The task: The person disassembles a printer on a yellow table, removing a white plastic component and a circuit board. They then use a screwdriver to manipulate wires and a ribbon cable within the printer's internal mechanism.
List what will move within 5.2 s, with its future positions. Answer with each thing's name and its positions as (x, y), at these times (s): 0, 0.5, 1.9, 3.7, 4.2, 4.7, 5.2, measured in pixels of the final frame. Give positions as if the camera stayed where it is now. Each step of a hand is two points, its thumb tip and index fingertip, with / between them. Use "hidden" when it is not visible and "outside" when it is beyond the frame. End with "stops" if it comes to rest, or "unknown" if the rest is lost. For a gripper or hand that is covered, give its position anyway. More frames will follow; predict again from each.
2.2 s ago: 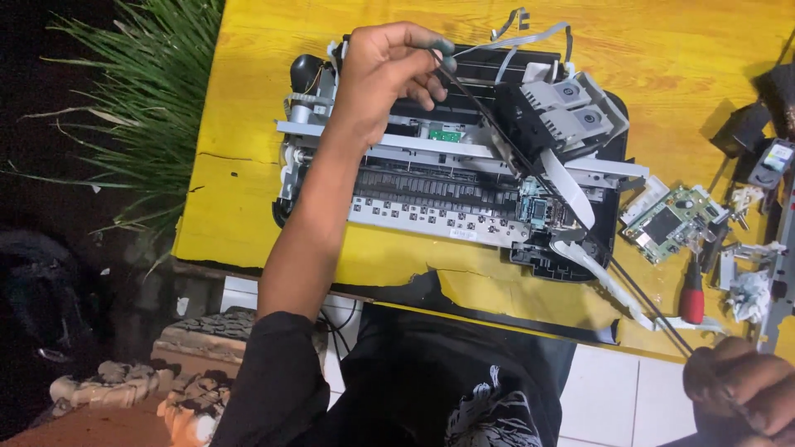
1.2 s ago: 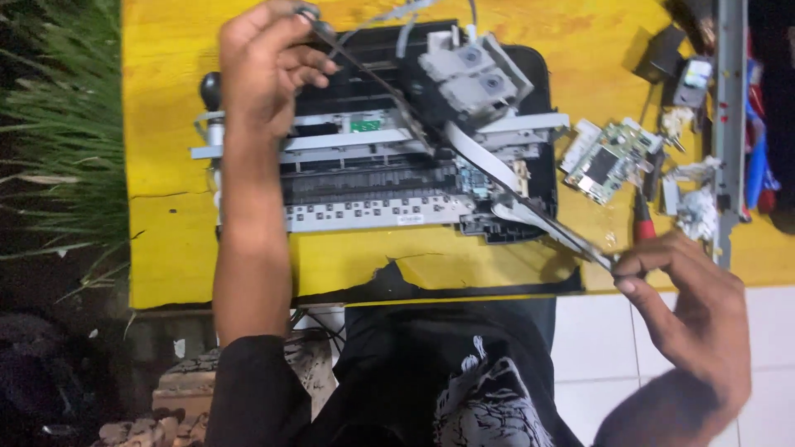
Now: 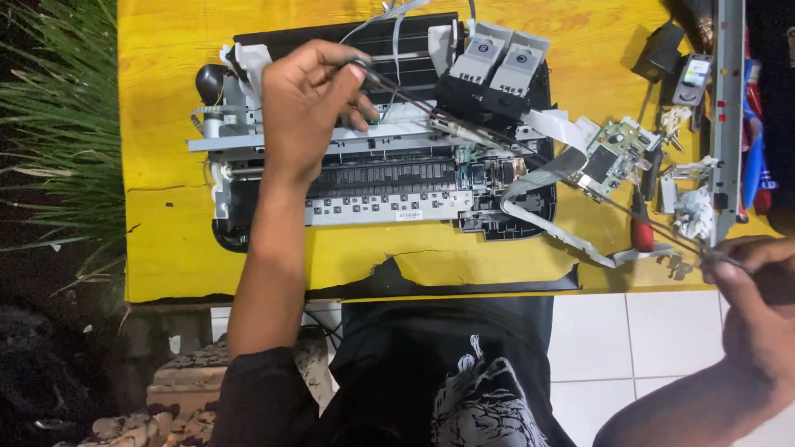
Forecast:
black and grey print head carriage: (492, 84) (493, 77) (504, 70) (497, 90) (510, 80) (467, 82) (463, 88)
thin black drive belt: (534, 161) (578, 197) (443, 198) (397, 84) (419, 81) (373, 71) (409, 159)
left hand: (361, 68)/(367, 63) (333, 98)/(352, 72) (450, 113)/(441, 108) (328, 98)/(332, 90) (342, 70)/(351, 74) outside outside
right hand: (719, 267)/(744, 264) (665, 244)/(677, 224) (510, 126)/(523, 87) unknown

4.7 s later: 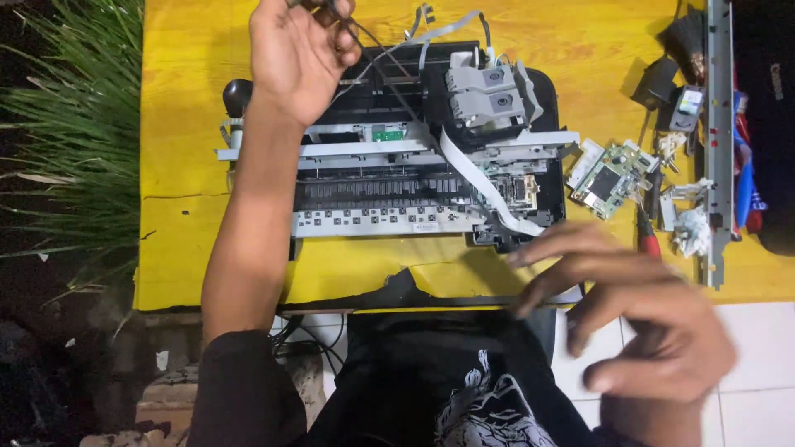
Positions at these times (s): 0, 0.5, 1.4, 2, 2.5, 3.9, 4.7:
thin black drive belt: (395, 89) (431, 170) (455, 187) (454, 173) (440, 153) (438, 142) (439, 144)
left hand: outside/(330, 1) outside (358, 3)/(350, 23) outside/(363, 7) outside outside/(330, 27) outside/(319, 21)
right hand: (586, 393)/(563, 359) (485, 339)/(479, 326) (552, 360)/(543, 351) (542, 349)/(525, 334) (529, 300)/(526, 276) (553, 290)/(548, 301) (544, 285)/(558, 282)

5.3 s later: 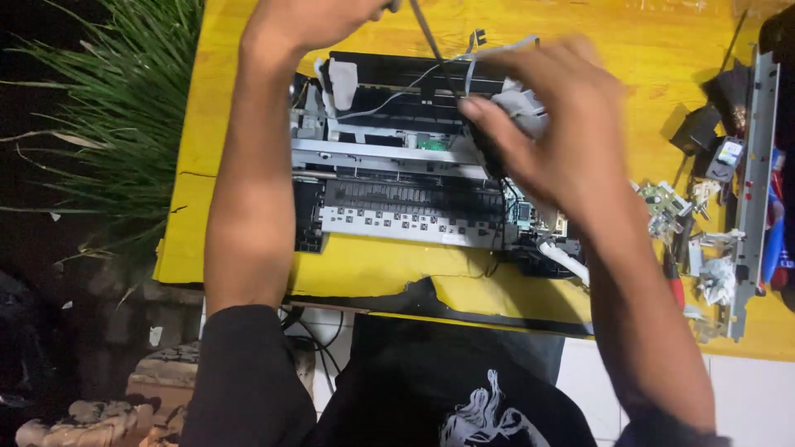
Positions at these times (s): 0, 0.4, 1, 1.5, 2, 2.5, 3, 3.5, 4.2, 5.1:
black and grey print head carriage: (515, 118) (496, 135) (497, 146) (532, 125) stops
thin black drive belt: (463, 101) (448, 49) (456, 62) (466, 123) (467, 132) (469, 130) (466, 127) (470, 127) stops
right hand: (464, 110)/(482, 72) (431, 83)/(439, 70) (433, 88)/(438, 73) (538, 217)/(538, 194) (506, 214)/(505, 202) (520, 235)/(517, 220) (539, 207)/(530, 189) (532, 207)/(522, 193) (518, 203)/(504, 206) (516, 208)/(514, 200)

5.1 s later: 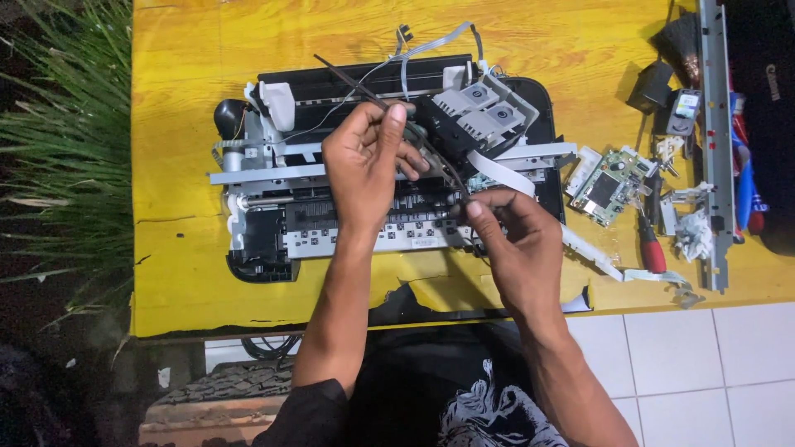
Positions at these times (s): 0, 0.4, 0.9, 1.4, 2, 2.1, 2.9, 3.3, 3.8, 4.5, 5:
black and grey print head carriage: (475, 119) (476, 117) (475, 118) (469, 116) (473, 116) (476, 113) hidden hidden (571, 59) (616, 78) (616, 78)
thin black drive belt: (412, 129) (412, 128) (411, 130) (417, 142) (433, 113) (434, 108) hidden hidden (577, 123) (631, 106) (631, 106)
white flat ribbon cable: (519, 184) (519, 184) (519, 184) (519, 184) (554, 223) (560, 228) (751, 168) (720, 153) (699, 173) (646, 183) (657, 179)
translucent plastic cable guide strip: (590, 252) (590, 252) (590, 252) (590, 252) (565, 232) (584, 245) (731, 179) (703, 165) (680, 187) (630, 198) (639, 201)
left hand: (397, 114)/(411, 111) (398, 113)/(411, 109) (398, 113)/(410, 111) (391, 106)/(401, 101) (482, 174)/(399, 66) (484, 155)/(405, 61) (583, 49)/outside unknown
right hand: (470, 206)/(468, 197) (457, 215)/(463, 205) (472, 215)/(471, 204) (503, 249)/(502, 233) (549, 262)/(567, 221) (582, 266)/(612, 232) (721, 212)/(707, 217) (678, 192)/(655, 192) (641, 217)/(627, 221) (605, 239)/(600, 225) (619, 230)/(590, 229)

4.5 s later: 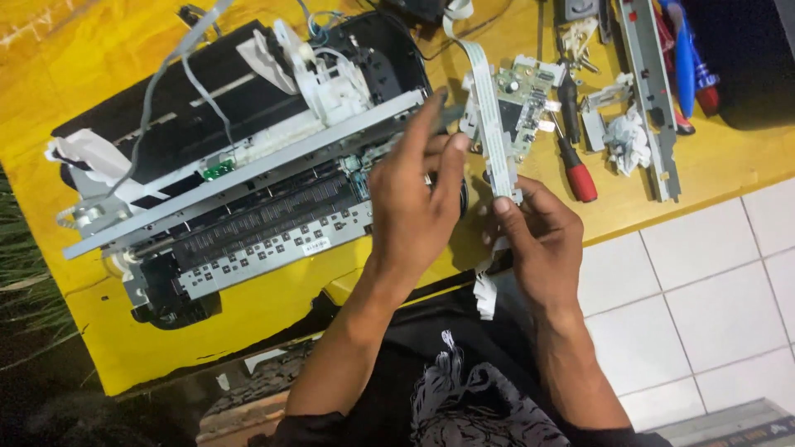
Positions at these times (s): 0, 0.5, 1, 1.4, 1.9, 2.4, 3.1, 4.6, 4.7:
white flat ribbon cable: (494, 137) (484, 142) (502, 130) (507, 128) (494, 139) (504, 121) (492, 125) (470, 140) (473, 143)
translucent plastic cable guide strip: (498, 151) (486, 166) (504, 166) (506, 160) (488, 185) (488, 194) (498, 150) (479, 115) (485, 108)
left hand: (463, 145)/(441, 97) (475, 91)/(477, 77) (492, 102)/(485, 86) (489, 101)/(472, 68) (503, 111)/(499, 91) (502, 137)/(496, 128) (492, 141)/(480, 136) (486, 157)/(471, 147) (489, 162)/(471, 152)
right hand: (497, 201)/(494, 182) (499, 192)/(481, 191) (513, 151)/(492, 182) (515, 157)/(508, 177) (502, 162)/(490, 154) (513, 156)/(504, 153) (499, 166)/(501, 158) (478, 180)/(475, 174) (481, 175)/(477, 171)

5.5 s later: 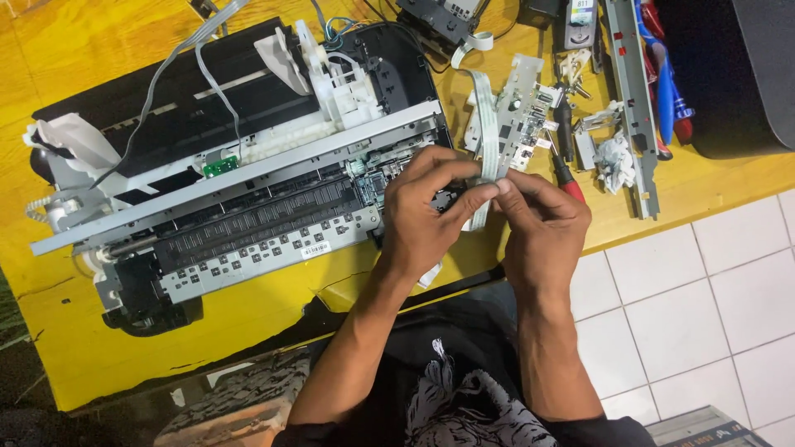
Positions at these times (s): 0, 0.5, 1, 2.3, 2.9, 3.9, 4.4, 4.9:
white flat ribbon cable: (489, 149) (496, 144) (513, 152) (497, 153) (486, 156) (490, 162) stops
translucent plastic cable guide strip: (515, 112) (525, 106) (552, 128) (523, 170) (506, 186) (526, 172) (524, 181) (523, 186)
left hand: (495, 185)/(479, 172) (469, 174)/(469, 152) (476, 200)/(451, 179) (434, 186)/(437, 183) (423, 188)/(431, 182) (433, 200)/(434, 197) (435, 211)/(436, 196) (429, 206)/(437, 200)
right hand: (496, 183)/(502, 171) (492, 170)/(489, 161) (488, 182)/(500, 177) (478, 176)/(488, 183) (458, 181)/(470, 178) (473, 191)/(488, 200) (468, 192)/(483, 211) (471, 196)/(477, 201)

